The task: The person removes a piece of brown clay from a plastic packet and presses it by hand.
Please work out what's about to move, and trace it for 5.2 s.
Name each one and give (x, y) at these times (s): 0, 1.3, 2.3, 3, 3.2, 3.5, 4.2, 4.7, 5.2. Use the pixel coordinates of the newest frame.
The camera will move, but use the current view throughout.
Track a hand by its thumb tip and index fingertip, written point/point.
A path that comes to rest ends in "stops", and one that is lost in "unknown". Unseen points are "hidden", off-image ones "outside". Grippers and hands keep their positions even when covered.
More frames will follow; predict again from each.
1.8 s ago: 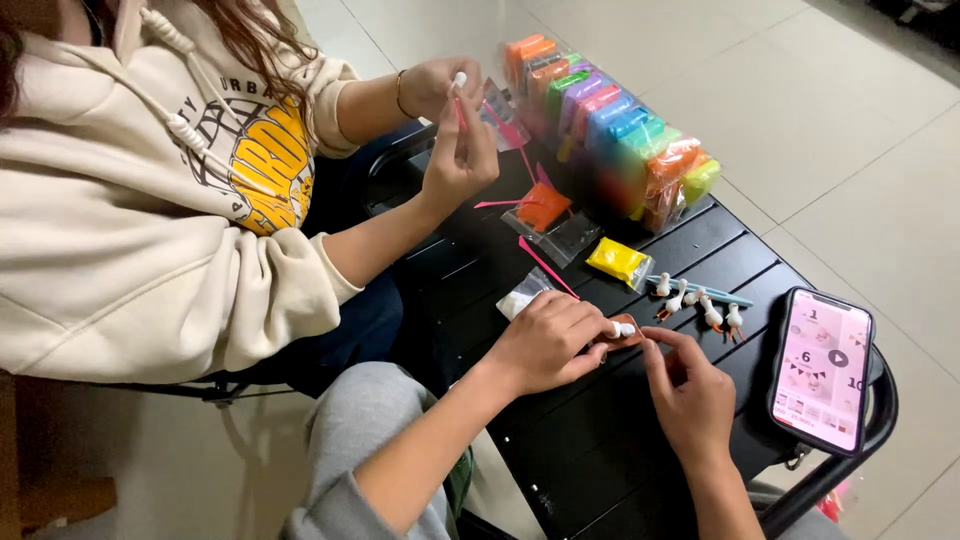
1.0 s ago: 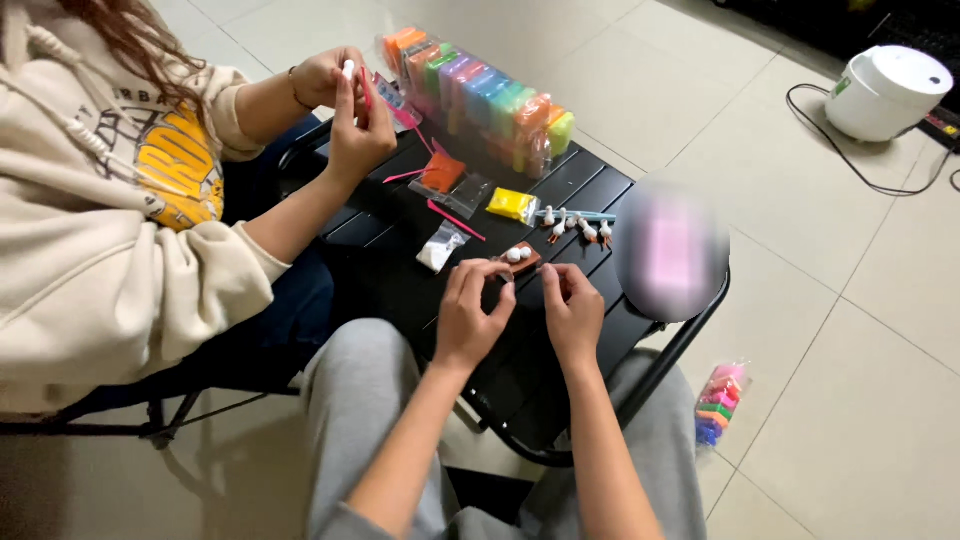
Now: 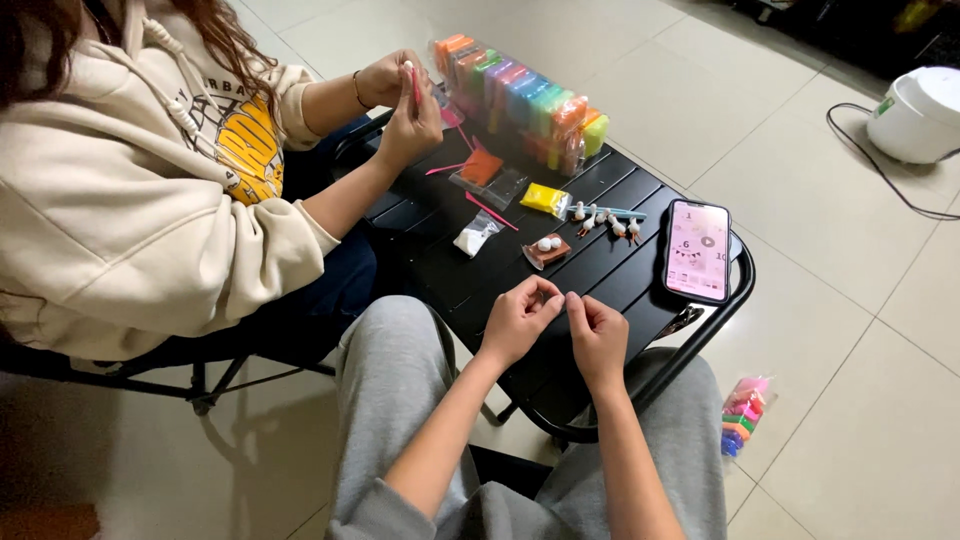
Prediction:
left hand: (561, 301)/(559, 300) (557, 299)/(557, 299) (557, 300)/(557, 300) (557, 300)/(558, 300) (558, 299)/(558, 301) (557, 300)/(557, 300) (558, 298)/(559, 297) (556, 298)/(558, 297) (538, 255)/(535, 222)
right hand: (574, 294)/(577, 334) (572, 295)/(574, 334) (571, 293)/(571, 332) (571, 294)/(574, 333) (572, 294)/(572, 331) (574, 294)/(573, 329) (584, 253)/(606, 229) (575, 262)/(561, 245) (560, 245)/(562, 226)

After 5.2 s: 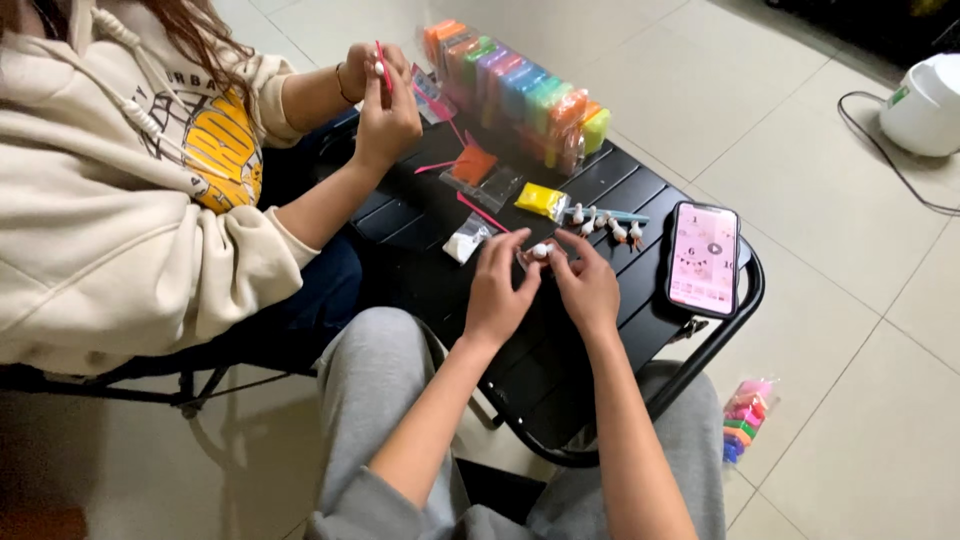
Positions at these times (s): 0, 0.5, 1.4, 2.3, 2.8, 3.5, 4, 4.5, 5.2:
right hand: (555, 253)/(557, 232) (549, 260)/(550, 244) (552, 252)/(551, 242) (557, 250)/(550, 239) (556, 252)/(549, 242) (552, 251)/(546, 251) stops

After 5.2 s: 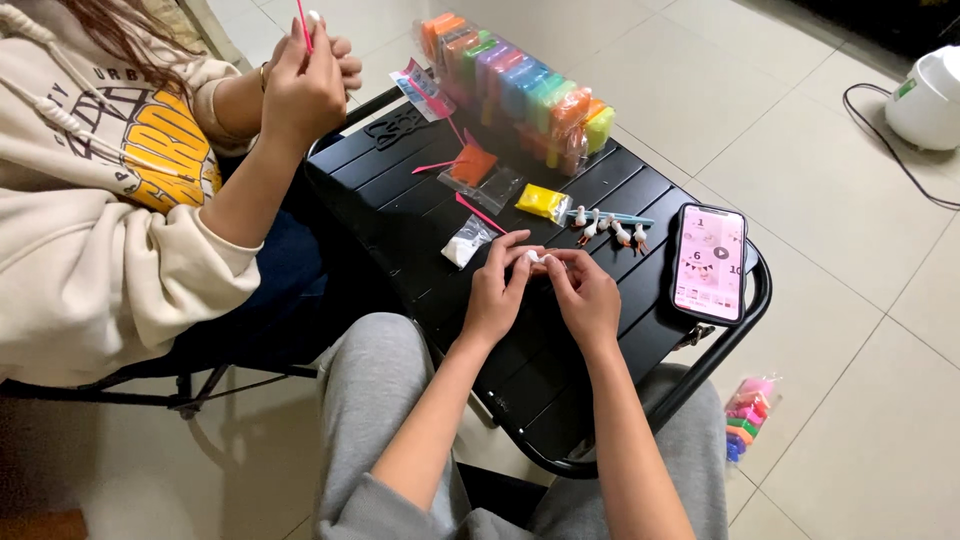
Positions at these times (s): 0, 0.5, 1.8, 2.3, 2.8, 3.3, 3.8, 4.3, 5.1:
smaller white clay ball: (545, 260) (561, 263) (570, 268) (552, 289) (574, 282) (566, 270) (559, 256) (538, 253) (551, 259)
left hand: (527, 258)/(530, 234) (525, 257)/(523, 235) (527, 259)/(518, 238) (512, 259)/(513, 248) (525, 262)/(525, 247) (530, 258)/(522, 242) (527, 256)/(521, 236) (505, 253)/(512, 240) (519, 258)/(515, 238)
right hand: (550, 259)/(549, 256) (574, 251)/(557, 266) (583, 251)/(563, 287) (539, 299)/(548, 297) (563, 293)/(571, 271) (560, 276)/(557, 267) (560, 265)/(563, 244) (577, 263)/(568, 243) (551, 260)/(559, 264)

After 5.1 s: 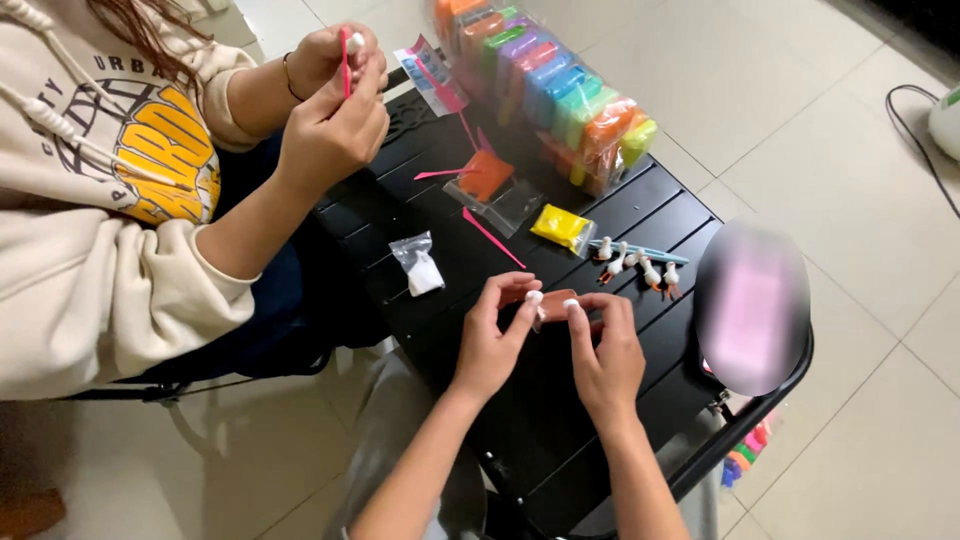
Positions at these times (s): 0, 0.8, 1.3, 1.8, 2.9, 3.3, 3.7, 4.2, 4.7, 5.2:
brown clay packet: (557, 306) (557, 306) (547, 313) (563, 310) (557, 316) (557, 325) (559, 324) (563, 328) (564, 328) (556, 325)
larger white clay ball: (534, 297) (548, 318) (496, 304) (496, 312) (489, 319) hidden hidden hidden hidden hidden
left hand: (535, 301)/(532, 276) (562, 324)/(562, 301) (513, 293)/(521, 288) (526, 296)/(535, 279) (534, 306)/(538, 311) (535, 311)/(538, 317) (543, 323)/(540, 329) (545, 338)/(541, 333) (541, 335)/(546, 348) (530, 325)/(525, 337)
right hand: (571, 303)/(578, 304) (568, 309)/(562, 312) (554, 337)/(554, 293) (551, 325)/(576, 290) (544, 327)/(550, 304) (547, 328)/(546, 321) (572, 315)/(554, 312) (573, 316)/(555, 318) (578, 312)/(550, 326) (565, 329)/(551, 322)

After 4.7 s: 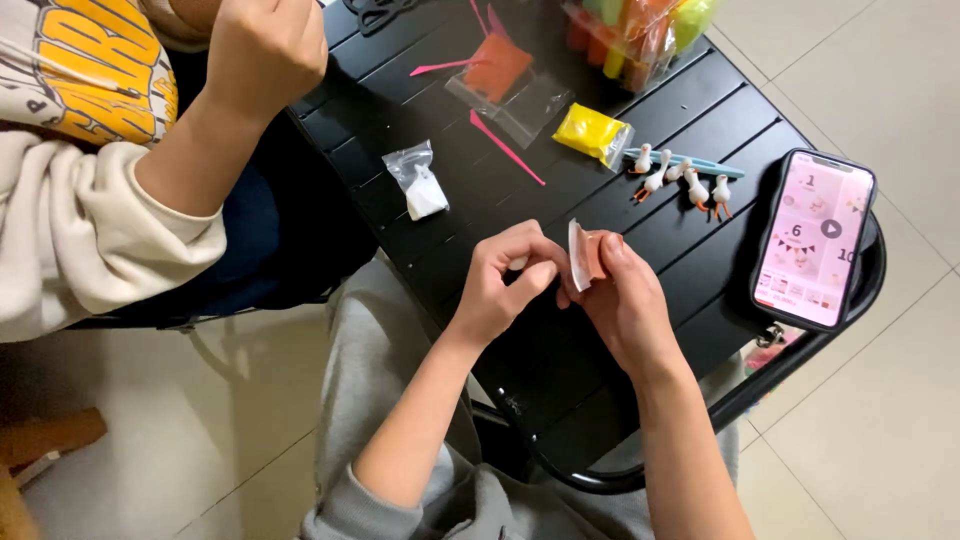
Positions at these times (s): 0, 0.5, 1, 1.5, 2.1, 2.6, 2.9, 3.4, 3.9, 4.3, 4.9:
brown clay packet: (590, 255) (580, 252) (563, 253) (563, 255) (563, 255) (564, 255) (565, 257) (575, 254) (588, 249) (581, 257) (576, 245)
left hand: (562, 264)/(568, 279) (549, 252)/(543, 266) (550, 247)/(544, 274) (549, 250)/(539, 272) (549, 251)/(539, 274) (549, 250)/(539, 276) (548, 253)/(539, 276) (549, 253)/(537, 276) (543, 257)/(541, 277) (546, 260)/(546, 279) (549, 252)/(555, 264)
right hand: (607, 235)/(573, 253) (590, 257)/(574, 247) (582, 253)/(557, 241) (585, 250)/(559, 245) (585, 251)/(558, 243) (585, 253)/(559, 243) (585, 250)/(559, 243) (607, 237)/(558, 237) (650, 224)/(575, 255) (594, 260)/(571, 256) (591, 243)/(599, 210)

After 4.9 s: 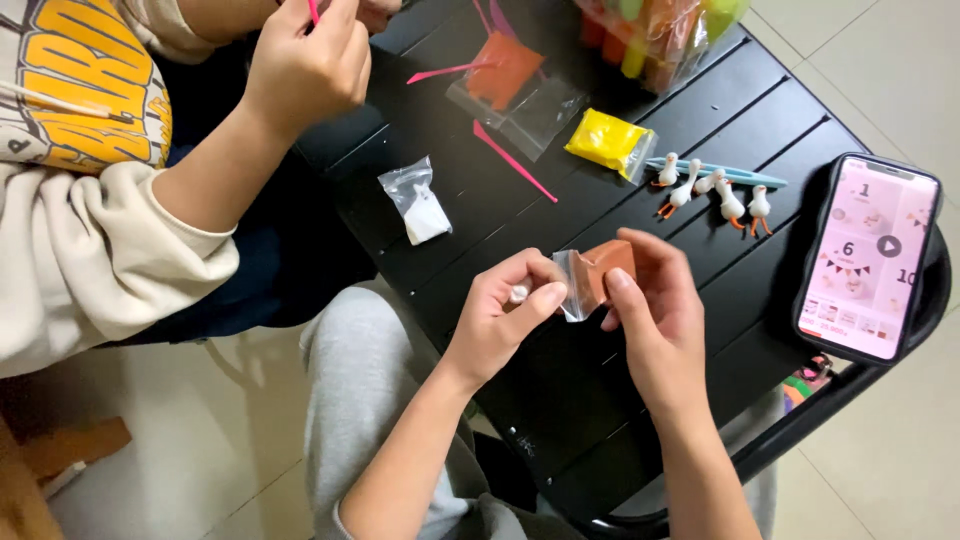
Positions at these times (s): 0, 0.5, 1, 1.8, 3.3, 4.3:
brown clay packet: (595, 276) (605, 283) (613, 292) (609, 272) (622, 278) (582, 266)
left hand: (566, 288)/(572, 300) (575, 296)/(577, 302) (586, 306)/(592, 306) (564, 288)/(573, 292) (586, 306)/(582, 312) (587, 301)/(583, 309)
right hand: (613, 274)/(621, 233) (647, 262)/(609, 239) (643, 266)/(614, 267) (597, 287)/(593, 292) (586, 292)/(589, 301) (582, 318)/(594, 292)

